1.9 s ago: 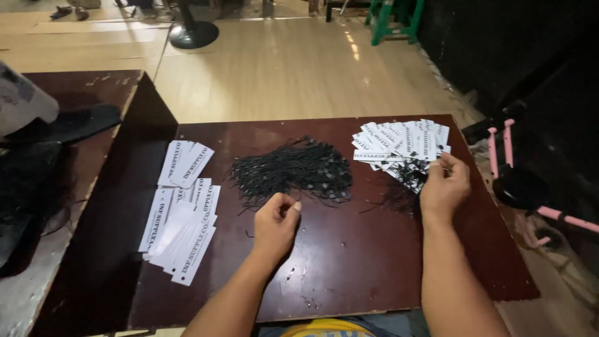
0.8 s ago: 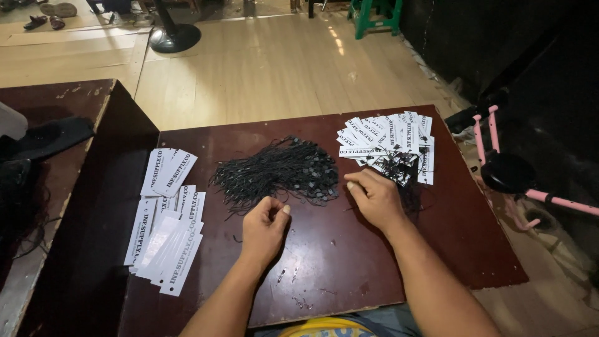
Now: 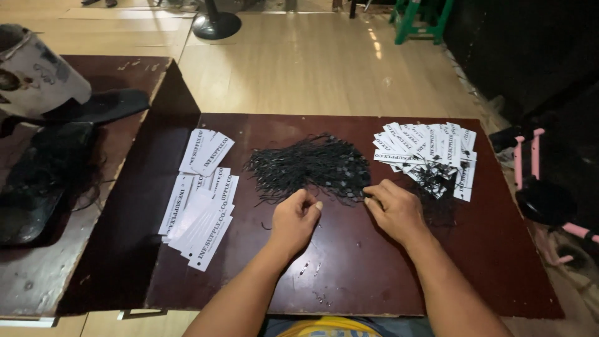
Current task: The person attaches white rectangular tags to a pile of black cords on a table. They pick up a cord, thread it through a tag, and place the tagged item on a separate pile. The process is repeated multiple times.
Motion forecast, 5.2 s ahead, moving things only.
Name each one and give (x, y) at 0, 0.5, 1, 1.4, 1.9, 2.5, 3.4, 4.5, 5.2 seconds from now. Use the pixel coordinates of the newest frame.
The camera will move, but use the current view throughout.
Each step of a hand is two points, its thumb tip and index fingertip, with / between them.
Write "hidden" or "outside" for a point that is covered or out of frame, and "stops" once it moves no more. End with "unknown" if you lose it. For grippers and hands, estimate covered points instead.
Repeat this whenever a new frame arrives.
black cord with plastic seal: hidden hidden hidden (356, 193) (336, 214) (357, 195) (334, 241) (338, 242) (331, 239)
left hand: (318, 207)/(315, 207) (319, 209)/(315, 208) (319, 209)/(316, 208) (320, 210)/(317, 207) (333, 220)/(339, 205) (321, 207)/(321, 204) (334, 216)/(333, 216) (341, 223)/(343, 223) (323, 207)/(330, 203)
right hand: (367, 199)/(364, 193) (364, 199)/(365, 196) (364, 196)/(365, 196) (366, 193)/(362, 191) (342, 213)/(339, 213) (396, 184)/(393, 182) (336, 222)/(327, 210) (344, 215)/(334, 193) (343, 207)/(339, 213)

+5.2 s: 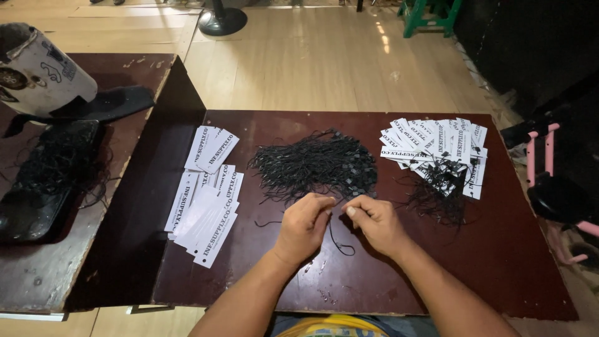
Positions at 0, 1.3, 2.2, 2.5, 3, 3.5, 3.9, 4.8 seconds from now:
left hand: (328, 206)/(336, 202) (334, 209)/(342, 204) (338, 214)/(337, 200) (338, 214)/(338, 201) (340, 213)/(340, 209) (297, 192)/(290, 184) (219, 187)/(206, 178) (208, 178)/(204, 183)
right hand: (349, 207)/(345, 213) (345, 210)/(340, 213) (337, 218)/(340, 218) (339, 217)/(340, 220) (344, 211)/(345, 217) (346, 206)/(347, 213) (342, 210)/(342, 214) (343, 210)/(343, 215)

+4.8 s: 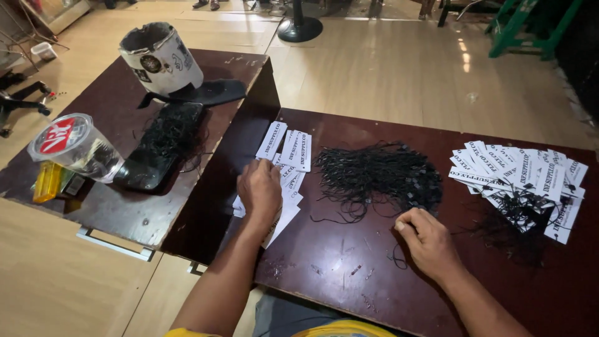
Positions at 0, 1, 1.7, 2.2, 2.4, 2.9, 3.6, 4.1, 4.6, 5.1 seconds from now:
white printed tag: (271, 142) (276, 186) (380, 207) (384, 211) (390, 209) (396, 221) (408, 222) (405, 227) (386, 256) (381, 254)
left hand: (275, 169)/(271, 173) (283, 136)/(271, 149) (371, 200)/(358, 181) (400, 234)/(401, 219) (390, 224)/(375, 176) (411, 233)/(413, 219) (405, 233)/(412, 217) (406, 241)/(410, 222) (395, 230)/(398, 231) (392, 222)/(392, 228)
right hand: (400, 223)/(399, 228) (399, 223)/(399, 228) (403, 224)/(401, 229) (405, 224)/(403, 229) (413, 221)/(409, 226) (411, 221)/(410, 227) (413, 218)/(410, 225) (414, 219)/(411, 224) (403, 227)/(401, 232) (401, 232)/(401, 227)

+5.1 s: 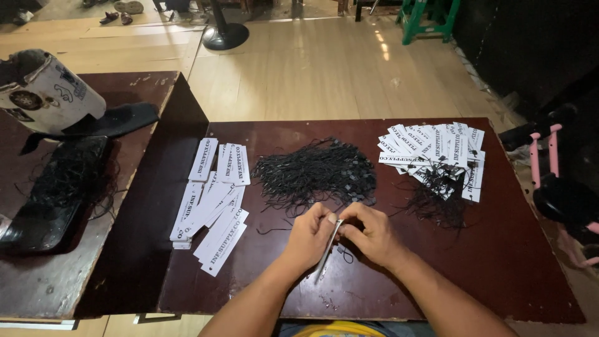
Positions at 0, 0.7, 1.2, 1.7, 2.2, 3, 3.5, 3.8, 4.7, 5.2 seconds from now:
white printed tag: (328, 250) (355, 185) (365, 173) (366, 171) (379, 161) (439, 143) (475, 141) (465, 144) (456, 142) (442, 145)
black cord with plastic seal: (344, 251) (334, 209) (326, 205) (325, 204) (383, 201) (419, 195) (452, 187) (449, 188) (447, 175) hidden
left hand: (332, 216)/(334, 222) (297, 196)/(303, 201) (280, 190)/(288, 196) (260, 185)/(266, 190) (283, 189)/(289, 197) (309, 203)/(309, 202) (312, 207)/(311, 210) (313, 207)/(311, 211) (307, 160)/(319, 162) (284, 141)/(286, 146)
right hand: (342, 225)/(341, 220) (365, 202)/(364, 205) (372, 194)/(371, 196) (375, 192)/(373, 196) (389, 184)/(387, 189) (440, 173)/(436, 175) (474, 169)/(471, 171) (468, 170)/(465, 173) (449, 169)/(456, 166) (441, 168)/(451, 164)

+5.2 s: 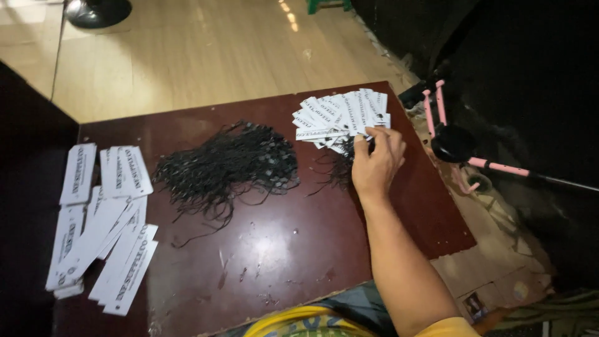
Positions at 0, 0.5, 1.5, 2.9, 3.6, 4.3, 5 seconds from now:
black cord with plastic seal: hidden hidden hidden (246, 213) (241, 206) (251, 206) (267, 182)
right hand: (358, 140)/(366, 135) (299, 175)/(299, 170) (280, 197)/(274, 187) (259, 222)/(254, 219) (245, 209)/(241, 204) (256, 201)/(253, 201) (313, 155)/(313, 148)

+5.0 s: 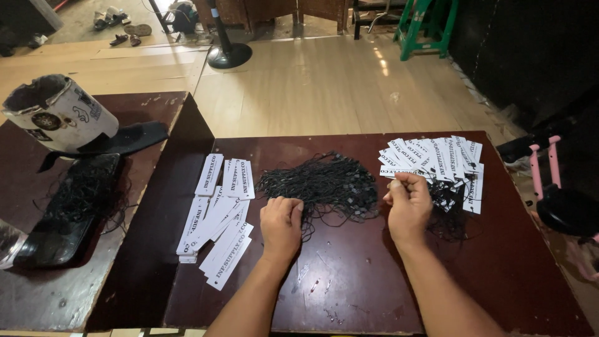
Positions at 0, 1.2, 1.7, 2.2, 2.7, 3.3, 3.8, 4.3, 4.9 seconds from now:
black cord with plastic seal: (346, 202) (337, 271) (337, 272) (337, 271) (335, 273) (333, 271) (331, 270) (333, 271) (343, 251)
white printed tag: (211, 223) (211, 223) (211, 223) (211, 223) (211, 223) (215, 210) (216, 204) (228, 208) (307, 212)
left hand: (300, 205)/(301, 206) (326, 224)/(330, 203) (329, 225)/(331, 214) (328, 224)/(324, 230) (316, 220)/(310, 222) (222, 224)/(212, 222) (204, 216)/(204, 216) (216, 202)/(219, 204) (310, 213)/(308, 214)
right hand: (394, 185)/(394, 178) (329, 233)/(328, 232) (334, 224)/(333, 229) (332, 227)/(329, 227) (329, 229)/(328, 231) (325, 231)/(326, 234) (324, 232)/(325, 236) (324, 232)/(325, 235) (341, 212)/(337, 217)

